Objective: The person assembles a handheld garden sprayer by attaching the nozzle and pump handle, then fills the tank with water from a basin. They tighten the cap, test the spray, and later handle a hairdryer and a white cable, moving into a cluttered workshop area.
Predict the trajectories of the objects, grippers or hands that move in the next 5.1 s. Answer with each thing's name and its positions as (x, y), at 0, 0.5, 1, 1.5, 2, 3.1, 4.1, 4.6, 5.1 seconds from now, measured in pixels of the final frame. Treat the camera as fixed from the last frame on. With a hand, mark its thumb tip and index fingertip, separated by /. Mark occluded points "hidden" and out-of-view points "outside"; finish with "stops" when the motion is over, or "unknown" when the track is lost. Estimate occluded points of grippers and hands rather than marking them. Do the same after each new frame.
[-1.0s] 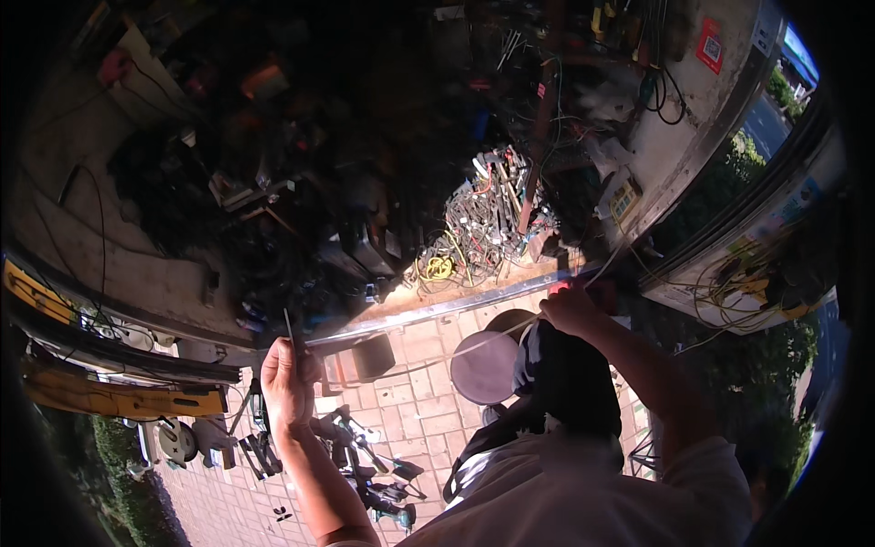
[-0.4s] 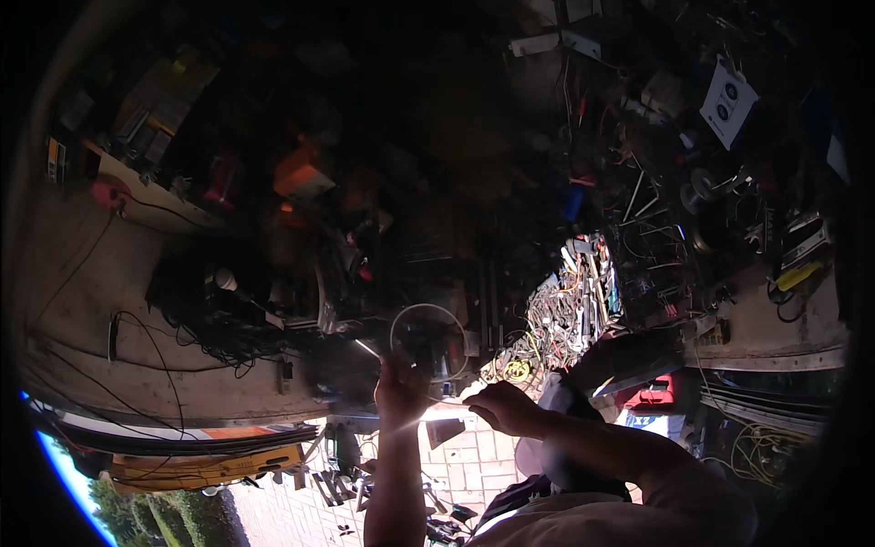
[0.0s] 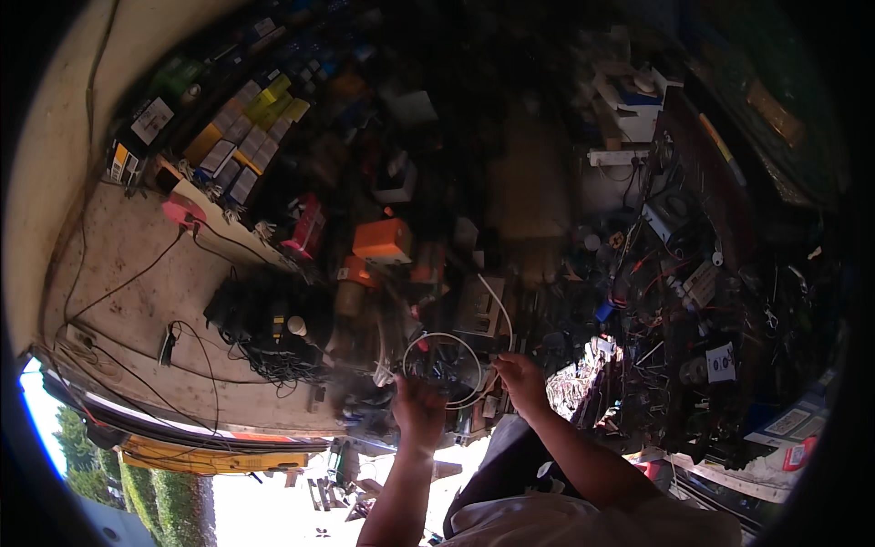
white cable: (444, 369) (439, 236) (458, 194) (440, 134) (468, 79) (492, 96) (453, 46) hidden hidden
left hand: (396, 373)/(411, 387) (381, 222)/(397, 230) (417, 170)/(419, 180) (415, 125)/(419, 125) (450, 66)/(452, 69) (480, 107)/(480, 110) (454, 74)/(456, 78) (513, 117)/(521, 126) (528, 104)/(538, 118)
right hand: (496, 367)/(496, 359) (488, 238)/(482, 236) (452, 151)/(448, 153) (467, 111)/(468, 113) (483, 76)/(477, 78) (493, 95)/(494, 97) (454, 55)/(445, 57) (497, 75)/(502, 81) (499, 92)/(503, 96)

